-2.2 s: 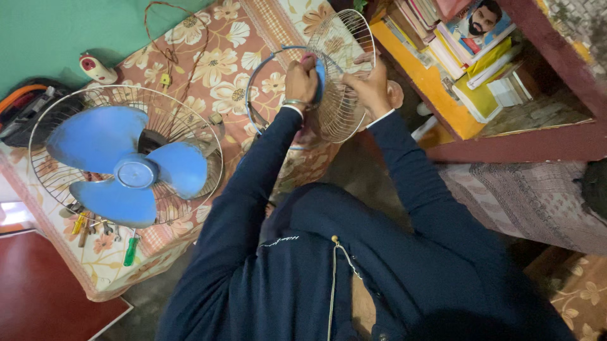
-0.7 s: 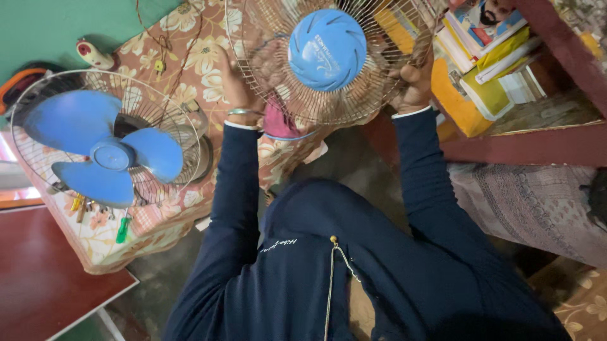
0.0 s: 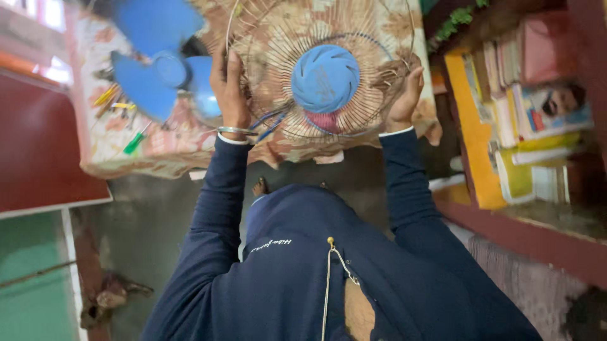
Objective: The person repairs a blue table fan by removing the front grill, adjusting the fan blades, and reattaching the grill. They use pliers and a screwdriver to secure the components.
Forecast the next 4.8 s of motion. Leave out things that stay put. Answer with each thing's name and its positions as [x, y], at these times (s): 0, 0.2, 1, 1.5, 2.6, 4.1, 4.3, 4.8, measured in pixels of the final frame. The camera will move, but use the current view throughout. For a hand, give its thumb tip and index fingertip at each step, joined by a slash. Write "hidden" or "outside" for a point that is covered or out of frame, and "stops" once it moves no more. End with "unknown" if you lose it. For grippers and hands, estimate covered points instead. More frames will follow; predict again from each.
wire front grill with blue centre cap: [325, 78] [269, 84] [193, 89] [222, 71] [230, 73] [234, 73] [226, 76] [224, 74]
left hand: [234, 53]/[232, 37] [201, 65]/[196, 48] [166, 75]/[157, 59] [184, 63]/[175, 49] [185, 74]/[174, 57] [254, 122]/[200, 98] stops
right hand: [424, 68]/[405, 49] [383, 63]/[373, 49] [328, 58]/[336, 32] [330, 44]/[338, 21] [329, 46]/[344, 28] [334, 39]/[346, 24] [333, 39]/[344, 24] [327, 39]/[341, 19]

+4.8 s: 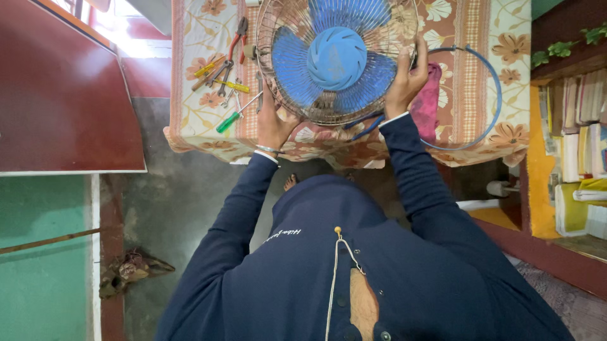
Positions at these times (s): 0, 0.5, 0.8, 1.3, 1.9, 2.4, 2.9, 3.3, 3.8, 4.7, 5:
wire front grill with blue centre cap: [337, 58] [330, 51] [283, 37] stops
blue plastic rim ring: [451, 99] [451, 99] [451, 99] [420, 78] [420, 78] [433, 69] [407, 100] [397, 119] [405, 136] [446, 171] [431, 167]
left hand: [304, 113]/[262, 78] [303, 122]/[256, 92] [312, 139]/[312, 141] [360, 110]/[354, 100] [360, 95]/[354, 92] [369, 120]/[373, 113] [381, 171]/[387, 161] [365, 196]/[370, 186] [343, 148]/[337, 140] [372, 127]/[376, 120] [337, 150]/[336, 132]
right hand: [404, 50]/[419, 34] [416, 63]/[428, 46] [405, 92]/[410, 82] [423, 121]/[435, 124] [430, 125]/[432, 122] [414, 129]/[413, 127] [404, 133]/[401, 128] [472, 120]/[427, 113] [465, 124]/[461, 110] [546, 166]/[540, 153] [523, 146]/[515, 139]

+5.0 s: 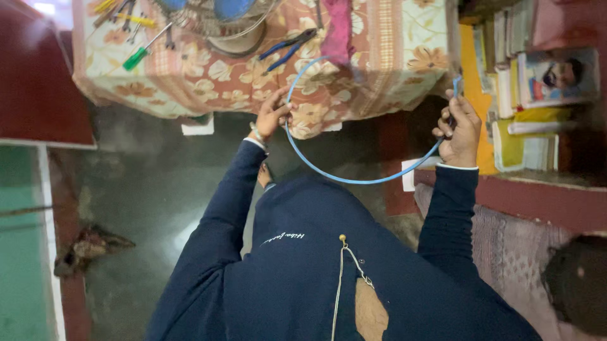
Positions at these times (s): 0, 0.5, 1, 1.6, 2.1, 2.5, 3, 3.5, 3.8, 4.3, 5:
blue plastic rim ring: [370, 119] [274, 105] [249, 120] [254, 127] [232, 81] [224, 43] [233, 2] outside outside stops
left hand: [290, 106]/[290, 88] [196, 120]/[184, 106] [163, 110]/[162, 117] [183, 123]/[177, 121] [130, 86]/[129, 77] [94, 14]/[111, 22] outside outside outside outside outside
right hand: [456, 101]/[450, 94] [358, 91]/[352, 84] [332, 83]/[328, 80] [329, 80]/[323, 76] [339, 61]/[333, 67] [329, 20]/[325, 31] outside outside outside outside outside

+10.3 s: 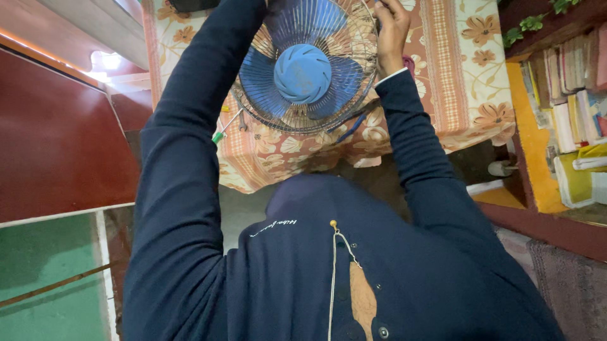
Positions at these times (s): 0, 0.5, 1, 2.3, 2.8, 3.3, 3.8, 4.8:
right hand: [378, 5]/[373, 4] [371, 3]/[370, 10] [374, 1]/[373, 5] [379, 4]/[386, 18] [382, 7]/[391, 18] [381, 7]/[391, 21] [378, 7]/[390, 21] [376, 6]/[378, 16]

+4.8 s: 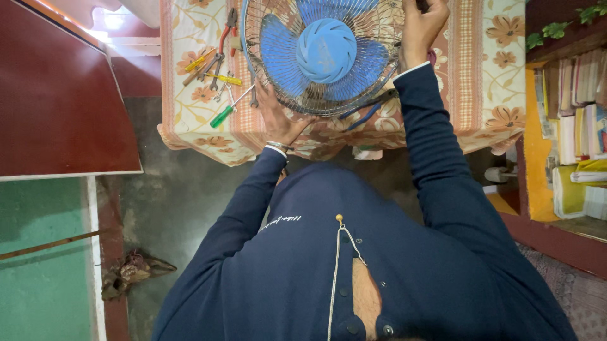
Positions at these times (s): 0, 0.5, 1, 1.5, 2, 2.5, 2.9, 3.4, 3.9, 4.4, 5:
left hand: [315, 118]/[268, 86] [316, 118]/[271, 85] [314, 117]/[286, 88] [314, 117]/[286, 87] [316, 118]/[288, 87] [317, 117]/[287, 86] [317, 118]/[286, 86] [318, 118]/[286, 86] [264, 87]/[260, 81] [264, 89]/[268, 82] [260, 83]/[259, 72]
right hand: outside/[408, 3] outside/[412, 5] [414, 4]/[418, 10] [406, 7]/[413, 1] [403, 6]/[406, 2] outside outside [390, 6]/outside [367, 26]/outside [371, 26]/outside [372, 26]/outside

